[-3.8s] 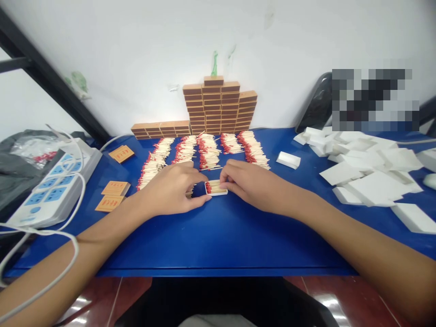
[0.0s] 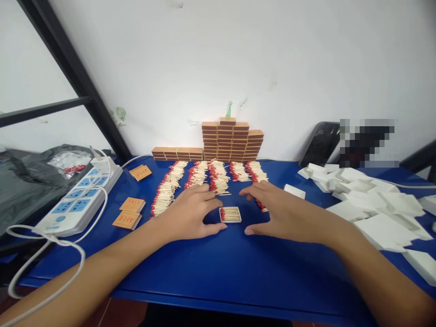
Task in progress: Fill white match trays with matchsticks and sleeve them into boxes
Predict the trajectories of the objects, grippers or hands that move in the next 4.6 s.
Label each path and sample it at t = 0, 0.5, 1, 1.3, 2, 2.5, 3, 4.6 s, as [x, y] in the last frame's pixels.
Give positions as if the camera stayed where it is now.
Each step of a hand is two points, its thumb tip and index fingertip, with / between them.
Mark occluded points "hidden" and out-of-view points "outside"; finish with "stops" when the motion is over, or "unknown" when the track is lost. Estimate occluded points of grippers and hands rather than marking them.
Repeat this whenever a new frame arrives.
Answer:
white match tray: [230, 214] [230, 208] [233, 190] [235, 183] [232, 188] [232, 186] [230, 187] hidden
orange matchbox sleeve: [141, 173] [143, 172] [164, 160] [204, 179] [214, 186] [214, 184] [216, 186] [226, 181]
left hand: [227, 226]/[222, 208] [149, 172]/[141, 162] [165, 168]/[163, 161] [205, 185]/[208, 173] [215, 194]/[212, 176] [216, 193]/[211, 177] [217, 195]/[212, 179] [226, 196]/[218, 175]
right hand: [247, 228]/[240, 201] [240, 215]/[239, 208] [239, 199]/[241, 190] [240, 193]/[242, 182] [238, 197]/[237, 185] [239, 193]/[233, 173] [241, 191]/[229, 183] [225, 205]/[229, 167]

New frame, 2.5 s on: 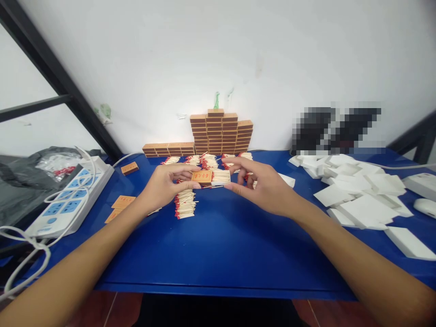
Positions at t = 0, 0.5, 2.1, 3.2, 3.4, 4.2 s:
orange matchbox sleeve: [202, 177] [203, 179] [210, 173] [155, 146] [150, 144] [150, 144]
white match tray: [288, 181] [288, 181] [288, 181] [288, 181] [288, 181] [268, 170]
left hand: [204, 185]/[200, 171] [206, 188]/[202, 172] [213, 188]/[206, 168] unknown
right hand: [227, 185]/[221, 166] [228, 182]/[218, 176] [212, 197]/[216, 159] [227, 180]/[217, 177] [229, 176]/[221, 176] [263, 177]/[265, 171]

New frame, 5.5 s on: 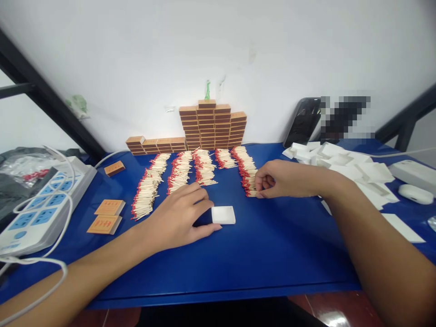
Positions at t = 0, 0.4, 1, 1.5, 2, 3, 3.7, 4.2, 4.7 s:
small bunch of red-tipped matches: [253, 193] [235, 192] [223, 210] [222, 215] [222, 215] [222, 215] [222, 215] hidden hidden
small bunch of red-tipped matches: hidden hidden hidden [257, 194] [253, 198] [250, 204] [231, 203] [221, 212] [221, 215]
right hand: [258, 199]/[262, 197] [237, 201]/[245, 200] [228, 216]/[231, 216] [254, 192]/[255, 191] [256, 204]/[266, 202] [251, 208]/[261, 206] [236, 208]/[242, 209] [230, 214]/[233, 215] [229, 210]/[233, 217]

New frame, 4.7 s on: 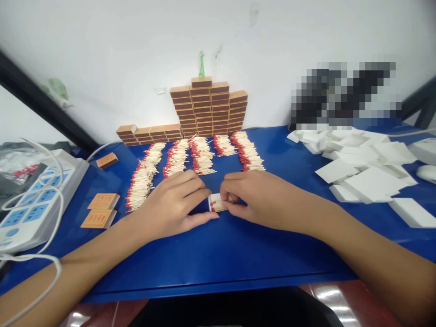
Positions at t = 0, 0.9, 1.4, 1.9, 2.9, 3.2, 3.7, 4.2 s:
small bunch of red-tipped matches: hidden [251, 193] [253, 188] [252, 188] [236, 186] [233, 185] [219, 193] hidden
right hand: [228, 201]/[232, 208] [254, 194]/[259, 189] [252, 188]/[258, 186] [249, 190]/[256, 188] [238, 187]/[244, 188] [235, 184]/[242, 188] [224, 190]/[232, 195] [239, 177]/[240, 178]

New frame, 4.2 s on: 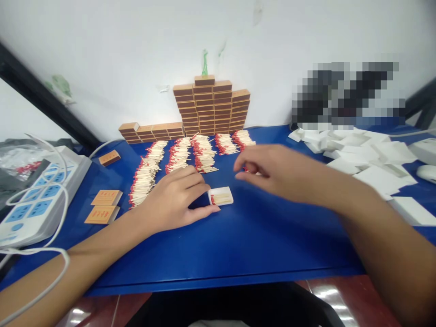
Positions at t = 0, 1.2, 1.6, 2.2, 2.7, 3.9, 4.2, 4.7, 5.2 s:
small bunch of red-tipped matches: hidden [243, 182] [232, 182] [220, 196] hidden hidden hidden hidden hidden
small bunch of red-tipped matches: hidden hidden hidden hidden hidden [257, 178] [256, 179] [251, 180] [237, 181]
right hand: [241, 176]/[241, 177] [253, 183]/[259, 190] [241, 185]/[247, 189] [227, 194]/[230, 201] [235, 187]/[234, 191] [263, 177]/[267, 180] [263, 178]/[265, 182] [260, 180]/[264, 185] [247, 184]/[252, 187]

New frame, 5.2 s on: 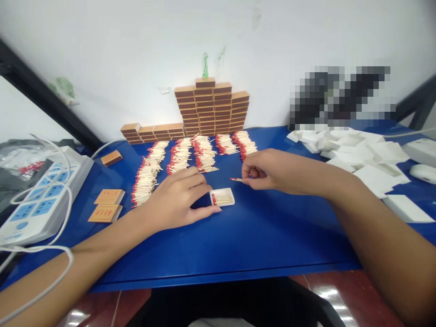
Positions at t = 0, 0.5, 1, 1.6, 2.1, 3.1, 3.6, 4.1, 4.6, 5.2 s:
small bunch of red-tipped matches: [237, 180] [221, 195] [221, 195] [221, 196] hidden hidden hidden hidden hidden hidden
small bunch of red-tipped matches: hidden hidden hidden hidden hidden [255, 174] [253, 176] [248, 177] [244, 177] [226, 178]
right hand: [246, 183]/[252, 185] [228, 198]/[230, 199] [229, 200]/[232, 200] [218, 201]/[220, 200] [231, 185]/[234, 187] [259, 173]/[262, 178] [263, 177]/[266, 182] unknown

